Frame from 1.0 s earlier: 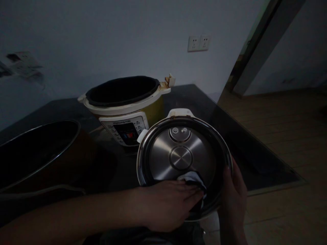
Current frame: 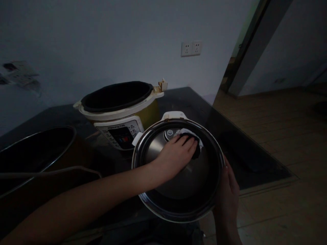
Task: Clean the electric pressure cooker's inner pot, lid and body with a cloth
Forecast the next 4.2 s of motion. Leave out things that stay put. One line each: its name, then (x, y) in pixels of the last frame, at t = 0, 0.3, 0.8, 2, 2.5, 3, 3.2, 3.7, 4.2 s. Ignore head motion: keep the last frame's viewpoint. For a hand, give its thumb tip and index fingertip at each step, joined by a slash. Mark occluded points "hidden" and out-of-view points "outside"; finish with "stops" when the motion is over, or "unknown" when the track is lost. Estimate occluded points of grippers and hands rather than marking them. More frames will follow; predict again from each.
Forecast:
pressure cooker lid: (178, 169) (178, 168) (179, 169) (180, 170) (183, 168) stops
black and white cloth: (191, 142) (199, 160) (186, 130) (152, 151) (162, 138) (152, 135) (150, 136) (145, 154) (153, 184)
left hand: (188, 151)/(196, 142) (196, 167)/(198, 164) (187, 133)/(196, 128) (136, 167)/(153, 150) (156, 146)/(166, 136) (144, 141)/(155, 136) (146, 143)/(154, 142) (140, 157)/(146, 158) (141, 194)/(153, 190)
right hand: (223, 166)/(220, 155) (230, 166)/(219, 154) (231, 166)/(220, 152) (226, 167)/(221, 155) stops

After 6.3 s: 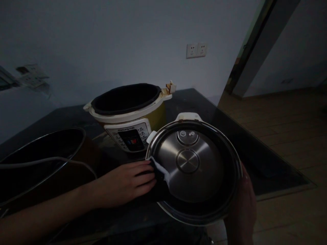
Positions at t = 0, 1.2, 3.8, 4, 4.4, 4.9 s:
black and white cloth: (159, 178) (236, 176) (211, 132) (203, 125) (204, 127) (210, 130)
left hand: (146, 186)/(156, 184) (247, 206)/(250, 183) (234, 143)/(205, 125) (218, 135)/(195, 120) (205, 142)/(201, 122) (206, 129)/(214, 125)

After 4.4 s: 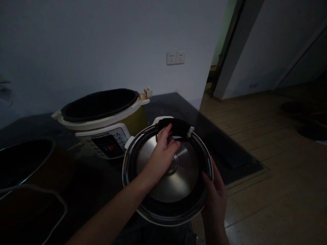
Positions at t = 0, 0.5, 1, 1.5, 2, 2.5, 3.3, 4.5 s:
black and white cloth: (176, 128) (183, 130) (175, 123) (178, 128) (164, 130) (142, 143) (149, 135) (139, 193)
left hand: (177, 141)/(174, 124) (179, 129)/(186, 125) (164, 126)/(176, 119) (167, 130)/(178, 124) (153, 135)/(165, 130) (128, 157)/(141, 146) (143, 141)/(155, 130) (136, 217)/(144, 194)

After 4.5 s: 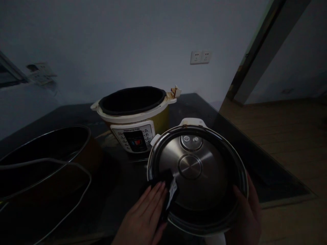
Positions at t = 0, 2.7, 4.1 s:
pressure cooker lid: (197, 178) hidden (184, 204)
black and white cloth: (162, 193) hidden (155, 235)

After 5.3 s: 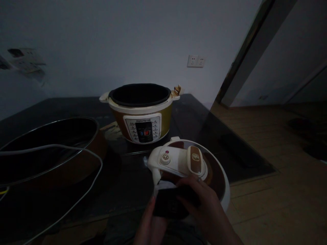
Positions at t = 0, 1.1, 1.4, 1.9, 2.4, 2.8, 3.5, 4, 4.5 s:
pressure cooker lid: (189, 177) (190, 178) (193, 177) (187, 176) (183, 172) (185, 172) (184, 174) stops
black and white cloth: (175, 201) (183, 162) (186, 162) (191, 177) (188, 175) (189, 175) (215, 132) (171, 136) (204, 140)
left hand: (152, 193)/(163, 184) (154, 188)/(159, 181) (150, 176)/(159, 173) (147, 164)/(156, 162) (150, 165)/(151, 160) (152, 166)/(151, 159) (149, 174)/(150, 162) (148, 179)/(150, 162) (146, 177)/(149, 162)
right hand: (183, 195)/(177, 188) (190, 165)/(190, 160) (191, 164)/(191, 162) (192, 176)/(194, 178) (193, 170)/(186, 167) (192, 172)/(185, 163) (217, 137)/(217, 124) (178, 139)/(166, 129) (201, 144)/(196, 136)

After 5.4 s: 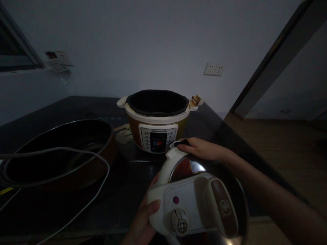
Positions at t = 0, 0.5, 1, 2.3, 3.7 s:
black and white cloth: (181, 144) (180, 160) (160, 186) (185, 152) (236, 176)
left hand: (159, 201)/(160, 175) (159, 198)/(160, 174) (159, 200)/(158, 187) (157, 205)/(159, 183) (156, 195)/(154, 180)
right hand: (177, 147)/(173, 152) (191, 177)/(172, 165) (162, 197)/(154, 188) (194, 163)/(179, 148) (235, 178)/(226, 168)

